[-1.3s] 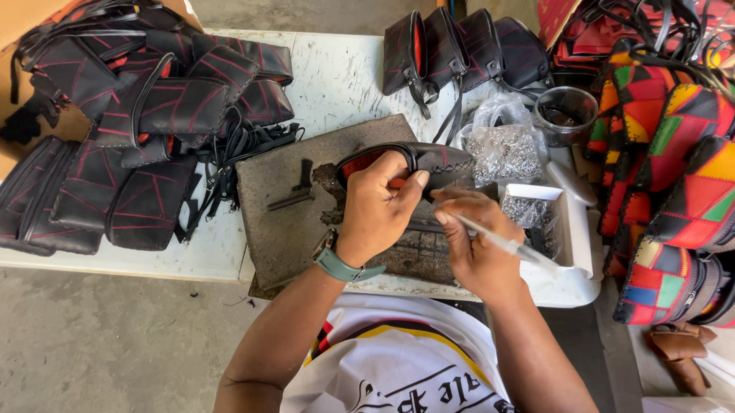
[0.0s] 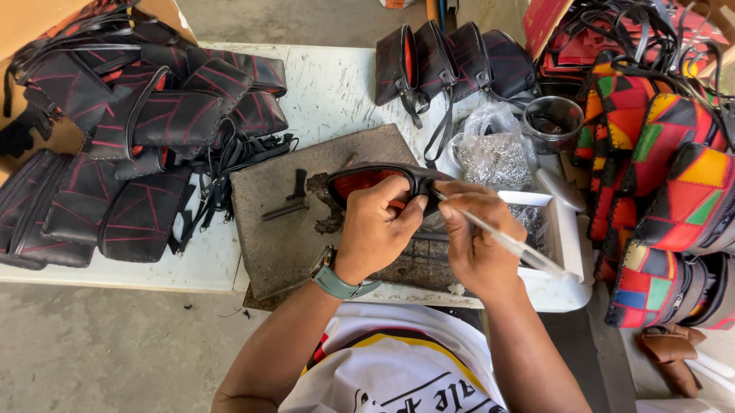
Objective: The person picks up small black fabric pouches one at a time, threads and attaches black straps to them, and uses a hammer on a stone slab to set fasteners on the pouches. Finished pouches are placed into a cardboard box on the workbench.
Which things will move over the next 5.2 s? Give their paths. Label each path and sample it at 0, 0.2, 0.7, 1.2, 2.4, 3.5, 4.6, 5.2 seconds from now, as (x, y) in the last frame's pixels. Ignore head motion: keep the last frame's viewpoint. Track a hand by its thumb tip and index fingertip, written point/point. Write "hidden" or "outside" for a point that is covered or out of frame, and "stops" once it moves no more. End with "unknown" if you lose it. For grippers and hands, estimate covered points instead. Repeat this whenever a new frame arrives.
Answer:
black zip pouch with red line pattern: (396, 184) (398, 185) (400, 187) (406, 184) (406, 192) (398, 190) (407, 165) (415, 215)
clear ballpoint pen: (505, 237) (494, 241) (496, 242) (524, 253) (523, 241) (501, 163) (522, 217) (516, 219)
left hand: (422, 199)/(414, 199) (423, 199)/(414, 201) (421, 206)/(418, 202) (418, 194)/(410, 193) (426, 204)/(426, 195) (415, 208)/(409, 204) (399, 149)/(385, 173) (397, 170)/(400, 187)
right hand: (442, 205)/(459, 202) (442, 207)/(456, 203) (442, 210)/(455, 206) (453, 228)/(469, 219) (457, 215)/(474, 210) (457, 209)/(460, 194) (517, 243)/(535, 232) (452, 264)/(465, 217)

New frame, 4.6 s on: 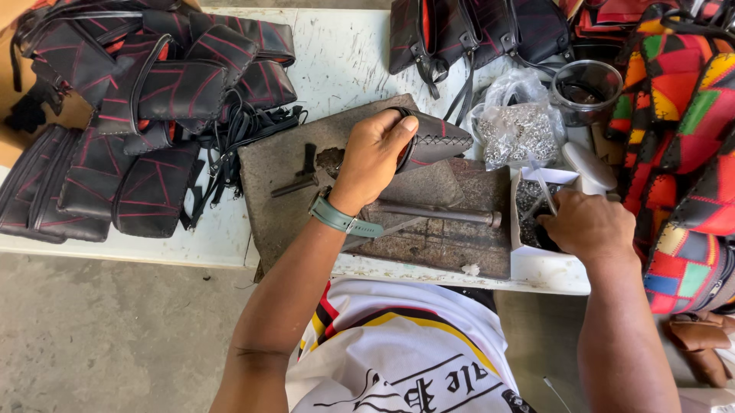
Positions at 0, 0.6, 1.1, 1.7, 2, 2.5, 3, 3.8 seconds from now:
black zip pouch with red line pattern: (423, 138) (431, 192) (405, 286) (411, 293) (390, 294) (331, 337) (305, 314) (299, 303)
clear ballpoint pen: (546, 193) (539, 196) (532, 200) stops
thin metal hole punch: (359, 137) (359, 137) (359, 137) (363, 133) (311, 92) (293, 131) (257, 119) (261, 203)
left hand: (415, 120)/(399, 146) (412, 143)/(415, 161) (318, 167)/(316, 164) (363, 145)/(353, 145) (305, 106)/(300, 100) (287, 137)/(279, 132) (248, 127)/(241, 126) (278, 214)/(271, 210)
right hand: (539, 221)/(559, 209) (470, 245)/(487, 194) (454, 317)/(460, 270) (449, 319)/(463, 266) (426, 332)/(441, 283) (367, 382)/(366, 336) (331, 348)/(326, 317) (319, 335)/(316, 294)

